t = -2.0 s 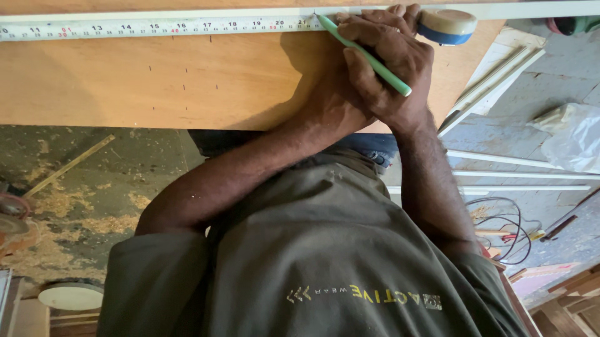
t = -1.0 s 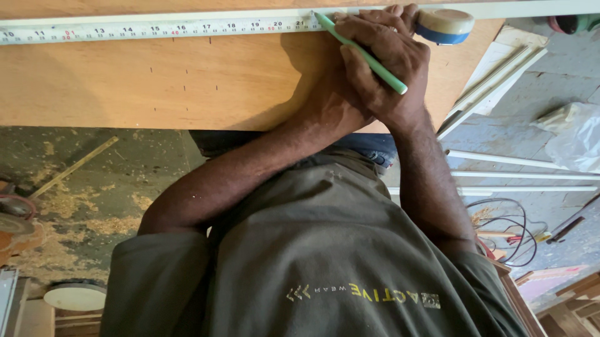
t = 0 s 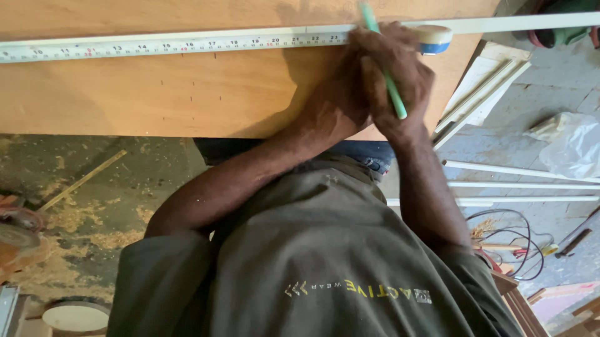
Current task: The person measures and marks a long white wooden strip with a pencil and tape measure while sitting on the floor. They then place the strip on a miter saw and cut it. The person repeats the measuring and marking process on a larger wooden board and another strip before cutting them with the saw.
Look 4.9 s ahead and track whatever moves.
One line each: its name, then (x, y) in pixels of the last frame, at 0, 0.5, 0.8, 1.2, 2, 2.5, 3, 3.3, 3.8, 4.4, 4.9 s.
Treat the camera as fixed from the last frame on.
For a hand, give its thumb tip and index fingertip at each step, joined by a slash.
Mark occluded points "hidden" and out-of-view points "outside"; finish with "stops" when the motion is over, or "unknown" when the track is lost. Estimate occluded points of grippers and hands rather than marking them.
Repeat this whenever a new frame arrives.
long white wooden strip: (306, 30) (318, 36) (330, 46) (334, 44) (255, 55) (353, 52) (335, 40) (315, 55) (300, 52) (273, 56) (268, 55)
green pen: (383, 60) (396, 42) (412, 54) (527, 113) (515, 113) (359, 109) (352, 110) (349, 111) (327, 105) (315, 97) (309, 93)
blue tape measure: (432, 38) (470, 70) (493, 90) (517, 110) (422, 134) stops
left hand: (384, 98)/(388, 55) (357, 119)/(357, 95) (277, 86)/(263, 61) (248, 57)/(240, 28) (174, 57)/(163, 51) (266, 52)/(261, 40) (256, 72)/(238, 49) (252, 73)/(229, 52) (257, 66)/(235, 42) stops
right hand: (368, 60)/(363, 35) (392, 45)/(386, 28) (394, 53)/(397, 32) (502, 109)/(521, 94) (514, 101)/(515, 91) (343, 96)/(348, 87) (342, 111)/(344, 95) (329, 104)/(331, 93) (308, 94)/(313, 79) (294, 79)/(293, 72) (289, 78)/(288, 68)

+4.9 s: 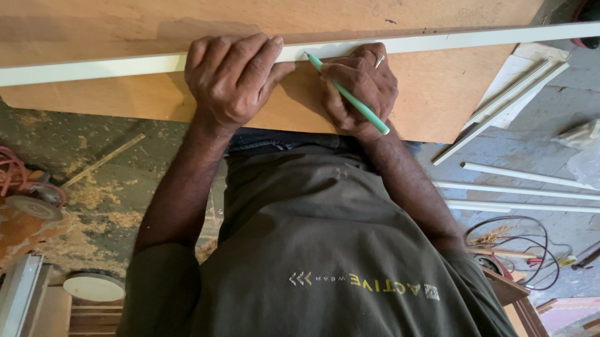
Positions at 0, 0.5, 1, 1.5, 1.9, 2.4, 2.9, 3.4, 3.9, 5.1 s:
long white wooden strip: (306, 52) (309, 51) (307, 51) (305, 50) (306, 49) (306, 48) (307, 49) (388, 33) outside hidden
green pen: (347, 93) (352, 93) (361, 87) (355, 85) (358, 83) (354, 85) (369, 86) outside outside hidden
left hand: (292, 67)/(274, 37) (291, 66)/(274, 38) (292, 65)/(276, 37) (291, 63)/(277, 36) (292, 64)/(278, 36) (292, 64)/(276, 35) (290, 65)/(273, 37) (298, 43)/(289, 22) outside unknown
right hand: (326, 76)/(328, 67) (330, 74)/(332, 66) (337, 70)/(338, 61) (329, 65)/(333, 60) (331, 67)/(334, 60) (330, 68)/(333, 61) (335, 67)/(343, 65) outside outside unknown

